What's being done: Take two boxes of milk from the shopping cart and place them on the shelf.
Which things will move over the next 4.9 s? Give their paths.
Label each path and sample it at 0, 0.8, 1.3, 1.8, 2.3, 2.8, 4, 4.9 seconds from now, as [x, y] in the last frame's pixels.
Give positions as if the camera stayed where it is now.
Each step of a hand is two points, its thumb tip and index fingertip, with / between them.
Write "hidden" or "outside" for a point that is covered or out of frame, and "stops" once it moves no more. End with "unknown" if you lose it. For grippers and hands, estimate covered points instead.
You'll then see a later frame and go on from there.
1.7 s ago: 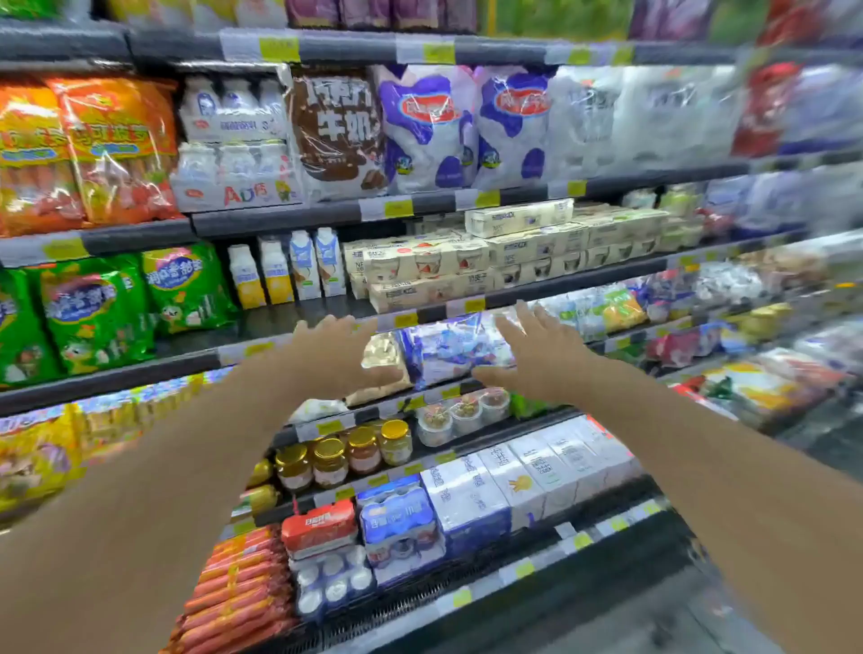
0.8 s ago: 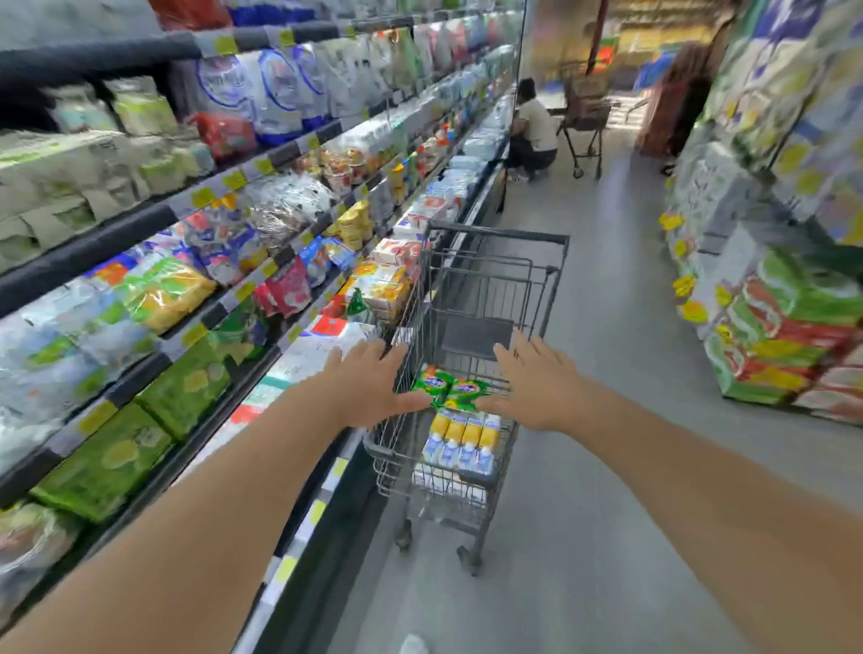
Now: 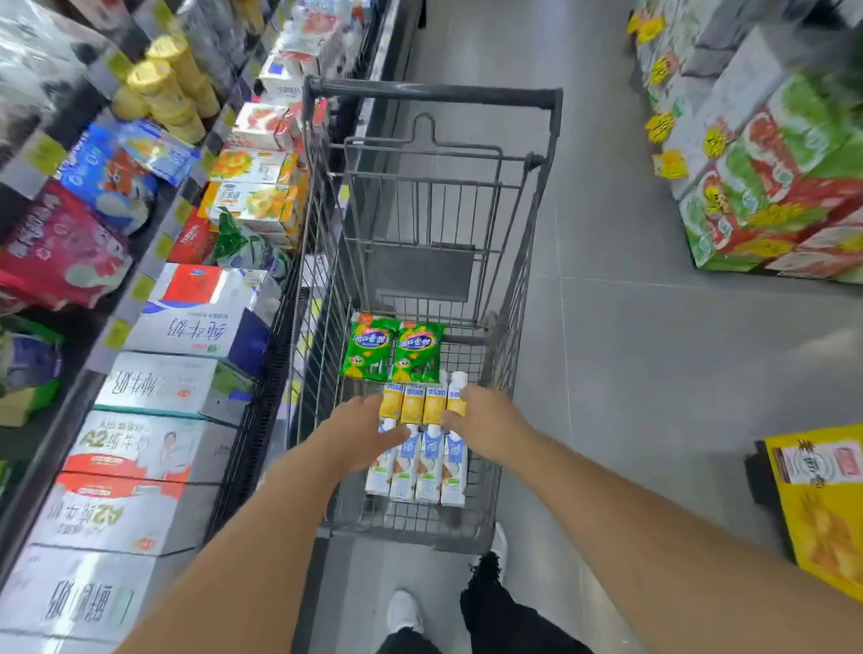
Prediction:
blue and white milk carton: [380, 469] [388, 448] [384, 460] [332, 358] outside hidden hidden hidden
blue and white milk carton: [454, 469] [457, 467] [450, 468] [414, 362] [134, 350] hidden hidden hidden
left hand: [408, 429]/[382, 395] [404, 452]/[381, 443] [393, 454]/[374, 454] [350, 363]/[334, 357] outside unknown
right hand: [445, 415]/[463, 416] [447, 453]/[454, 457] [435, 459]/[457, 453] [391, 362]/[414, 340] [42, 370]/[83, 277] unknown

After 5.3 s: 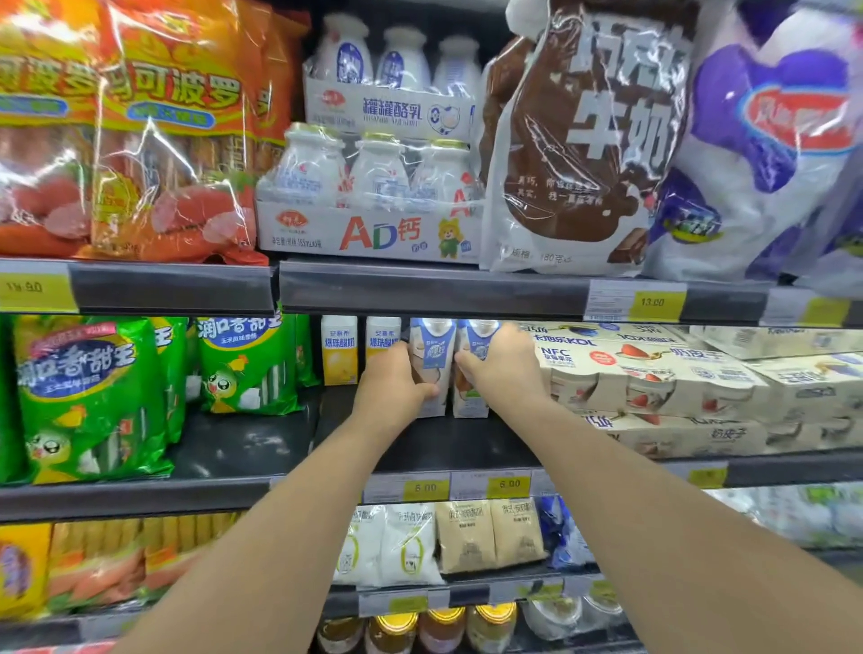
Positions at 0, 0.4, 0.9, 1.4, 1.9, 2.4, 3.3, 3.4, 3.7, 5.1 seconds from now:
blue and white milk carton: [431, 364] [432, 364] [438, 329] stops
blue and white milk carton: [473, 367] [475, 366] [481, 330] stops
left hand: [439, 389]/[420, 363] [440, 393]/[415, 363] [517, 405]/[493, 412] outside outside outside outside outside outside outside
right hand: [462, 348]/[496, 340] [455, 353]/[498, 340] [551, 395]/[566, 381] outside outside outside outside outside outside outside

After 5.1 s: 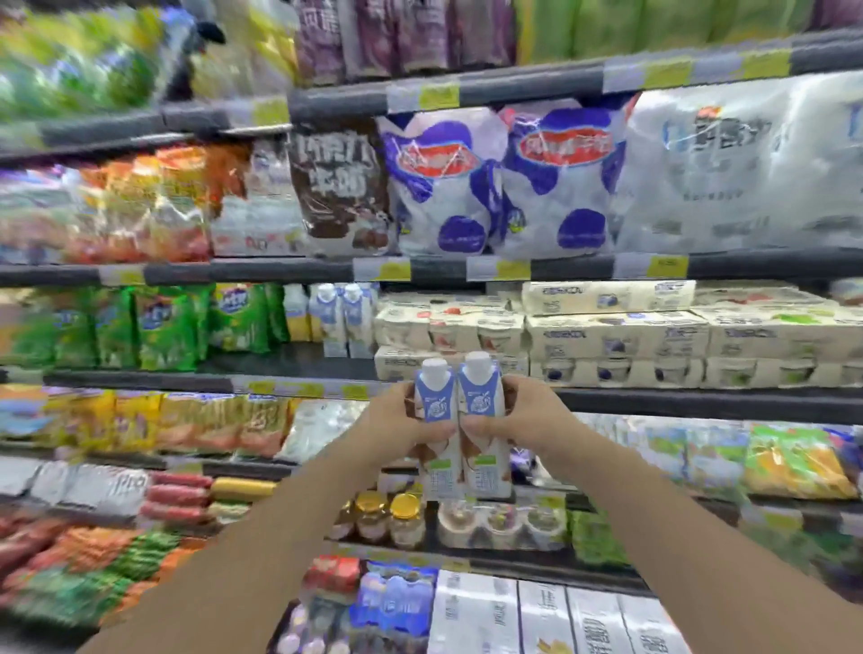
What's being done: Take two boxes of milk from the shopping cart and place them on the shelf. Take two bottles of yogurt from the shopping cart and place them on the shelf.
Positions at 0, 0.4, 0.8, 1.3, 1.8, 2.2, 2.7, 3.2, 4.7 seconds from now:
blue and white milk carton: [437, 426] [290, 353] [299, 327] [315, 328] [314, 327] [311, 328] [311, 328] hidden hidden
blue and white milk carton: [483, 423] [321, 345] [325, 327] [337, 333] [336, 331] [325, 329] [323, 330] hidden hidden
left hand: [454, 433]/[441, 408] [299, 355]/[291, 334] [310, 332]/[301, 316] [324, 348]/[316, 333] [325, 349]/[320, 331] [313, 362]/[300, 341] [411, 400]/[416, 381] outside outside
right hand: [463, 429]/[468, 405] [297, 351]/[324, 327] [311, 333]/[331, 320] [312, 322]/[344, 325] [325, 321]/[348, 315] [316, 318]/[352, 307] [461, 404]/[511, 381] outside outside

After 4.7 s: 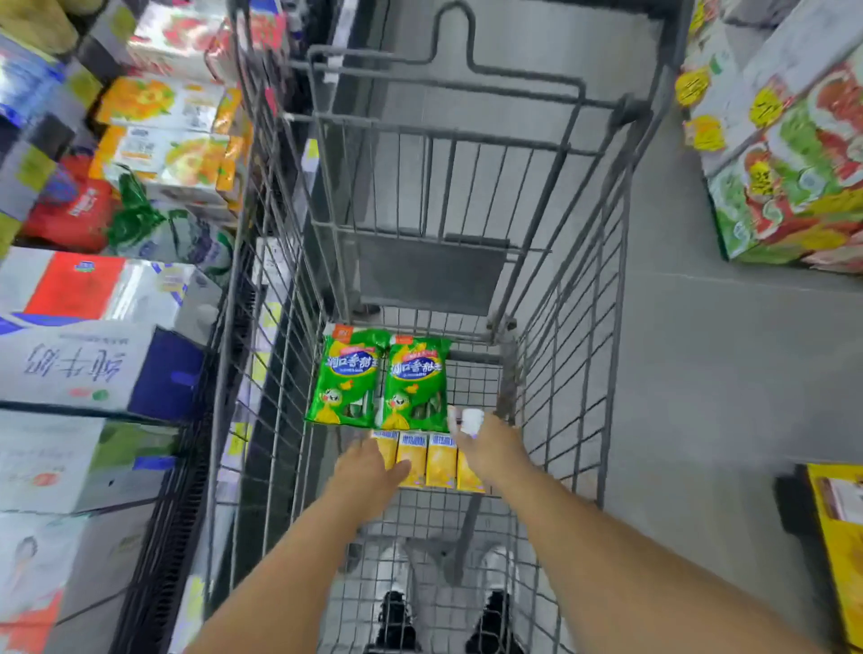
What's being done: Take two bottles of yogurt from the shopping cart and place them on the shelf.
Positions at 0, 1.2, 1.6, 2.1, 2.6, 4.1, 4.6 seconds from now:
yellow and white yogurt bottle: [384, 449] [380, 475] [175, 310] hidden hidden hidden hidden
yellow and white yogurt bottle: [471, 452] [467, 448] [355, 286] hidden hidden hidden hidden
left hand: [406, 460]/[369, 446] [412, 477]/[375, 484] [227, 396]/[172, 335] unknown
right hand: [451, 430]/[468, 446] [443, 453]/[461, 457] [263, 374]/[329, 303] unknown

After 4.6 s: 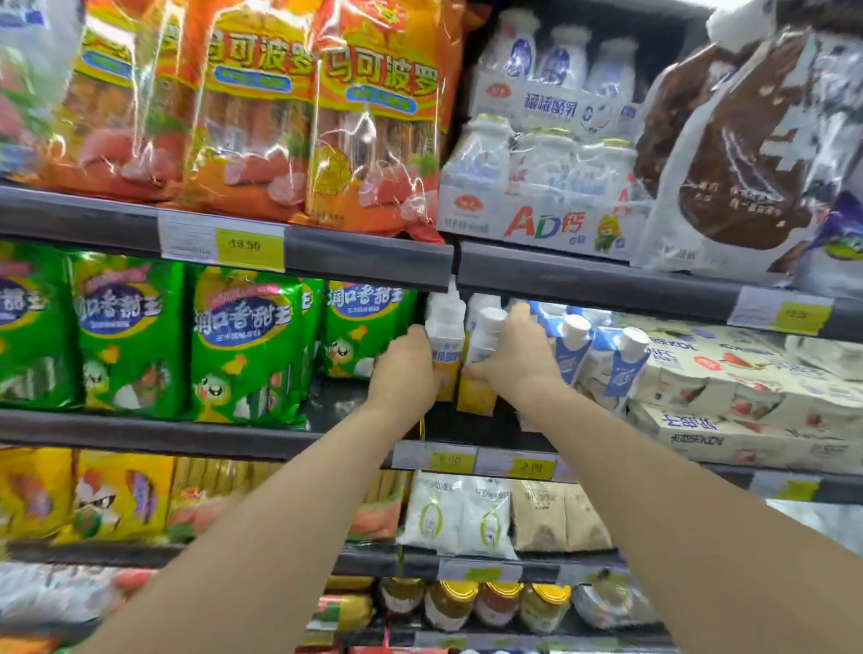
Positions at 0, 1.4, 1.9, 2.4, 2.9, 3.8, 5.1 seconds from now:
yellow and white yogurt bottle: [444, 347] [447, 344] [446, 343] [447, 343] [462, 323] stops
yellow and white yogurt bottle: [481, 361] [479, 364] [478, 362] [477, 360] [500, 328] stops
left hand: [433, 372]/[422, 352] [448, 367]/[427, 342] [447, 368]/[426, 341] [444, 368]/[425, 344] [539, 441]/[504, 412] outside outside
right hand: [463, 371]/[503, 328] [482, 338]/[485, 316] unknown

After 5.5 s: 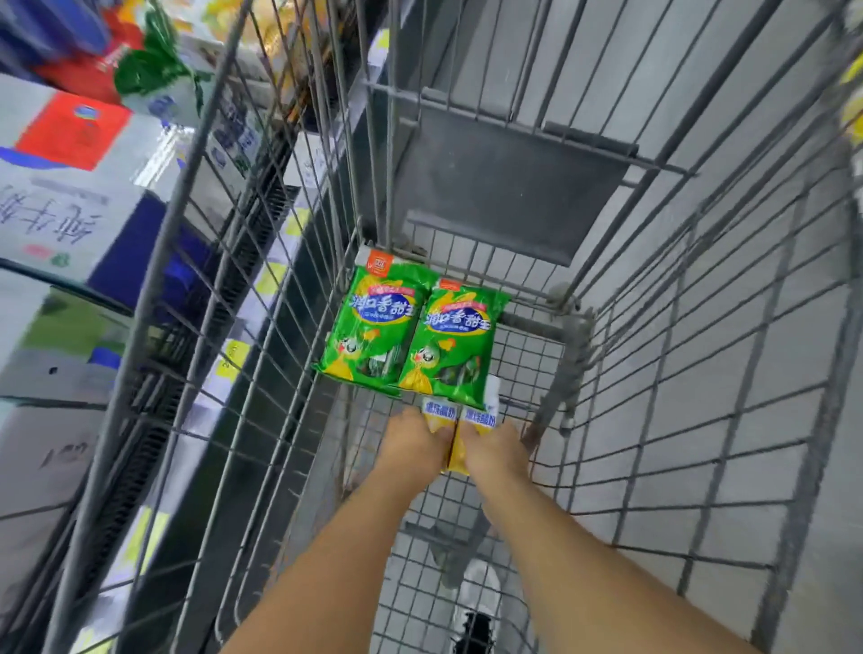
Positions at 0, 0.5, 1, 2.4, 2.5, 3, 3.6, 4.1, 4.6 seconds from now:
yellow and white yogurt bottle: [437, 425] [420, 494] hidden hidden hidden hidden hidden hidden hidden
yellow and white yogurt bottle: [473, 432] [466, 498] hidden hidden hidden hidden hidden hidden hidden
left hand: [446, 425]/[423, 429] [451, 508]/[416, 500] unknown
right hand: [468, 420]/[487, 438] [424, 500]/[447, 501] unknown

